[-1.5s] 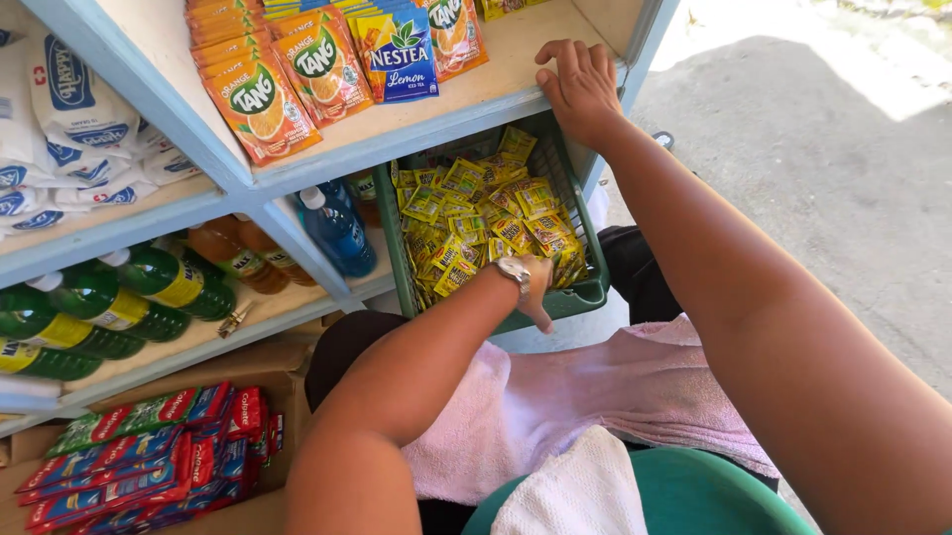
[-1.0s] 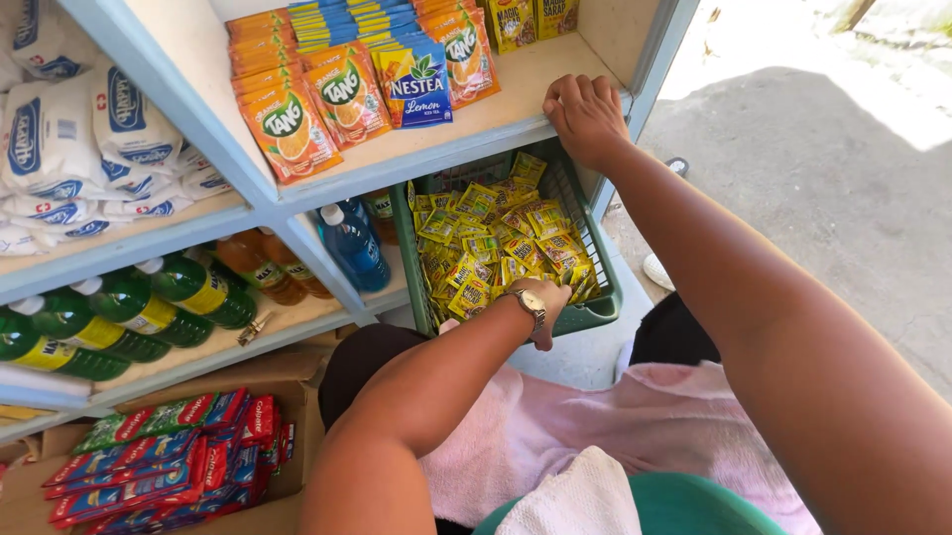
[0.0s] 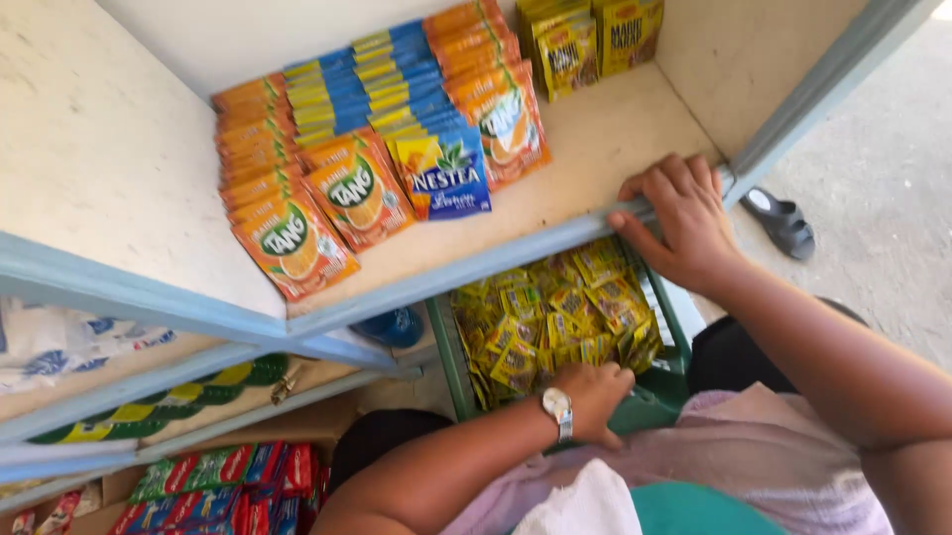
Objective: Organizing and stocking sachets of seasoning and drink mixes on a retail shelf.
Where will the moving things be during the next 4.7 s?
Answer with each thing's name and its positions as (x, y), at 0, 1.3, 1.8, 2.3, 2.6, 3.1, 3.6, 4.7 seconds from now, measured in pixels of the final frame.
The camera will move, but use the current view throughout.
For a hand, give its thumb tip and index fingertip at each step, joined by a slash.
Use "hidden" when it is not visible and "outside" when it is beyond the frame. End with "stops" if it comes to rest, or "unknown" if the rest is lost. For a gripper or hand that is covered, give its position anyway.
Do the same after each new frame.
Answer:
green plastic basket: (562, 330) (568, 364) stops
yellow Magic Sarap sachet: hidden (560, 310) (604, 319) (633, 272) (648, 205) (634, 159) (630, 139) (589, 106)
left hand: (614, 447)/(617, 390) (547, 320)/(544, 299) (585, 340)/(572, 306) (603, 295)/(586, 268) (618, 224)/(601, 202) (615, 163)/(614, 150) (608, 170)/(600, 132) (592, 126)/(549, 81)
right hand: (614, 224)/(627, 195) (581, 326)/(569, 316) (629, 337)/(622, 307) (665, 284)/(672, 249) (676, 235)/(688, 183) (657, 163)/(660, 121) (646, 158)/(651, 114) (601, 123)/(595, 76)

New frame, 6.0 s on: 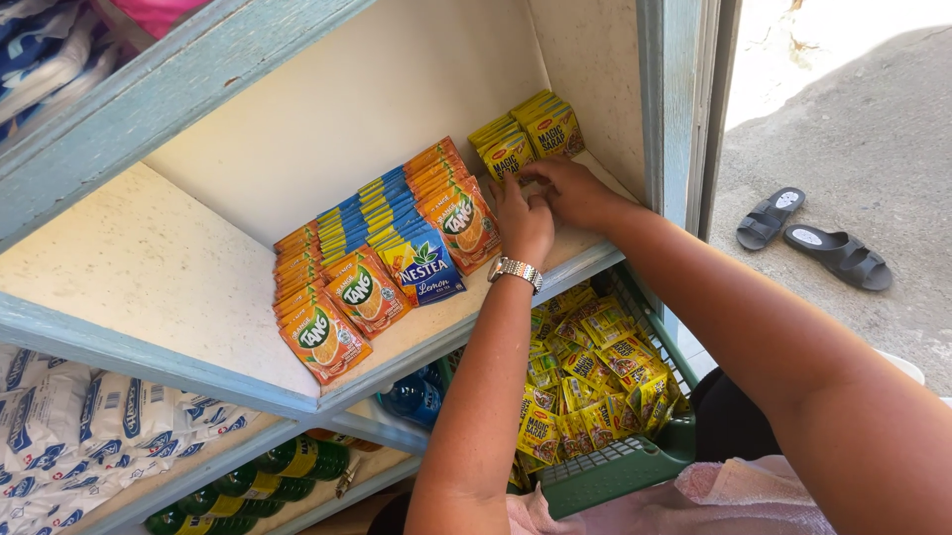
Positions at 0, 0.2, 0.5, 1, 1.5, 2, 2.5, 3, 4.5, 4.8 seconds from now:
left hand: (531, 193)/(503, 169) (537, 202)/(509, 176) (533, 252)/(529, 218) (541, 341)/(546, 322) (537, 386)/(538, 375) (522, 517)/(476, 524) outside (513, 408)/(512, 388) (522, 341)/(508, 327) (519, 341)/(521, 321)
right hand: (544, 194)/(522, 168) (541, 187)/(521, 173) (530, 193)/(509, 175) (549, 243)/(544, 224) (542, 373)/(536, 369) (602, 387)/(575, 370) (602, 386)/(572, 369) (600, 388)/(571, 376) (542, 324)/(533, 318) (552, 325)/(546, 318)

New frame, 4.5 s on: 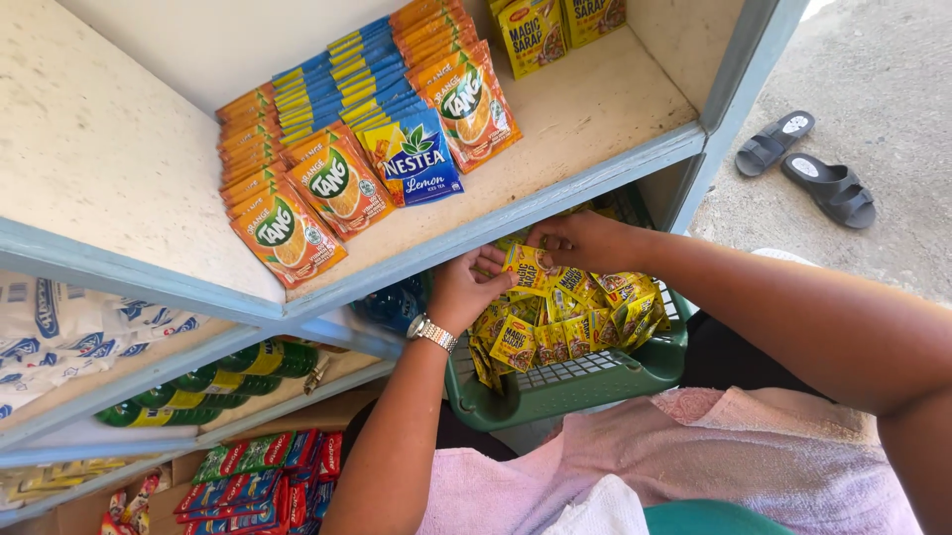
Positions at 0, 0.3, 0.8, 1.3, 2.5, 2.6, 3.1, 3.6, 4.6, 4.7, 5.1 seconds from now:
yellow Magic Sarap sachet: (528, 269) (536, 270) (534, 271) (547, 251) (593, 92) (597, 86) (606, 54) (598, 45) (606, 40) stops
left hand: (518, 280)/(502, 261) (520, 284)/(522, 260) (514, 273)/(516, 241) (531, 287)/(522, 272) (563, 126)/(554, 116) (567, 118)/(558, 110) (586, 78)/(581, 87) (575, 72)/(571, 71) (574, 63)/(565, 56) (574, 66)/(570, 56) (580, 69)/(578, 49)
right hand: (544, 264)/(533, 255) (556, 266)/(549, 257) (562, 279)/(573, 265) (579, 254)/(570, 227) (622, 144)/(627, 80) (618, 146)/(633, 70) (600, 123)/(638, 35) (592, 98)/(610, 31) (595, 98)/(601, 48) stops

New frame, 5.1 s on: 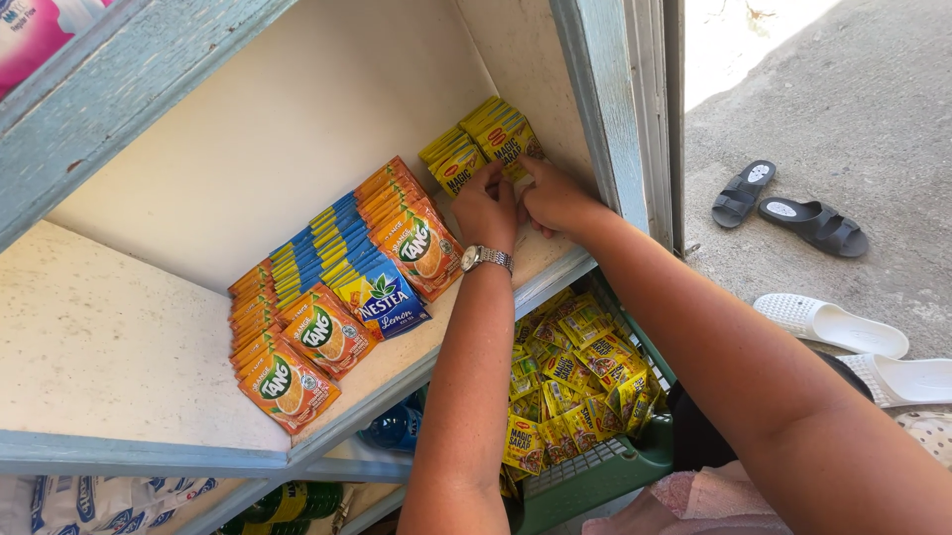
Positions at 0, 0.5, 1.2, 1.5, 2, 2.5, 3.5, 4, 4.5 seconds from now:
yellow Magic Sarap sachet: (512, 152) (514, 147) (506, 147) (501, 149) (494, 143) stops
yellow Magic Sarap sachet: hidden hidden hidden hidden hidden hidden (560, 396) (555, 398) (534, 390)
left hand: (502, 179)/(497, 163) (505, 180)/(501, 158) (500, 189)/(498, 156) (496, 193)/(493, 159) (492, 199)/(486, 169) (490, 368)/(505, 359) (540, 410)/(543, 385) (542, 418)/(548, 385) (517, 395)/(519, 389)
right hand: (521, 195)/(519, 154) (531, 195)/(521, 154) (522, 196)/(517, 155) (517, 193)/(511, 161) (509, 199)/(499, 162) (470, 224)/(457, 200) (585, 384)/(568, 379) (568, 392)/(565, 385) (546, 376)/(537, 377)

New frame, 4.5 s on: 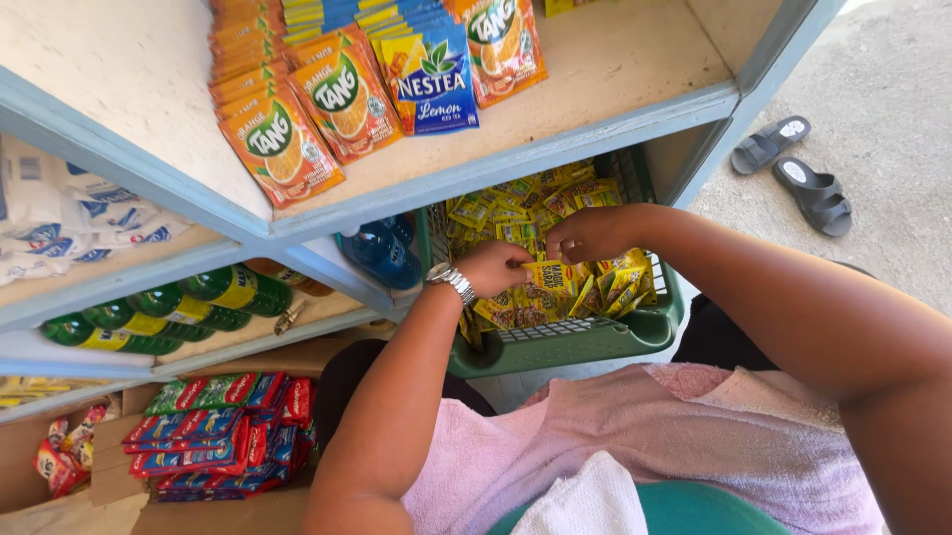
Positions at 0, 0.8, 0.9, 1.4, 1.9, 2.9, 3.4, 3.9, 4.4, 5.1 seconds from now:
yellow Magic Sarap sachet: (547, 276) (552, 220) (559, 225) (559, 221) (543, 174) (619, 32) (610, 35) (604, 54) (602, 52) (583, 29)
left hand: (529, 277)/(528, 272) (525, 237)/(536, 236) (534, 244)/(541, 233) (546, 250)/(546, 229) (535, 212)/(529, 200) (599, 75)/(591, 57) (594, 73)/(578, 55) (591, 73)/(578, 77) (581, 82)/(574, 74) (580, 101)/(555, 39)
right hand: (569, 265)/(557, 264) (579, 230)/(576, 224) (585, 234)/(582, 230) (583, 211)/(568, 193) (586, 157)/(589, 129) (642, 72)/(661, 14) (633, 77)/(658, 19) (637, 78)/(644, 41) (628, 74)/(625, 36) (605, 46)/(610, 24)

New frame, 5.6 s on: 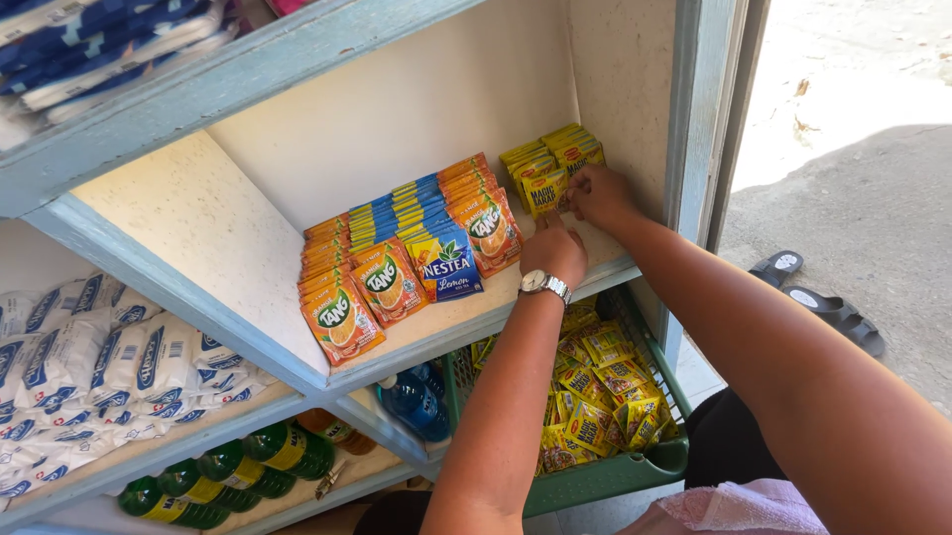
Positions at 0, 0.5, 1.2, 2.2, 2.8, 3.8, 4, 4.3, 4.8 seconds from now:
left hand: (573, 228)/(553, 210) (574, 234)/(556, 209) (575, 236)/(555, 209) (584, 236)/(556, 193) (592, 230)/(559, 193) (544, 350)/(555, 339) (533, 373)/(540, 365) (551, 409)/(556, 391) (561, 426)/(564, 411)
right hand: (570, 193)/(572, 190) (565, 188)/(566, 184) (561, 188)/(566, 178) (554, 196)/(546, 190) (563, 191)/(552, 183) (561, 265)/(553, 244) (544, 344)/(531, 335) (573, 386)/(550, 375) (601, 406)/(578, 394)

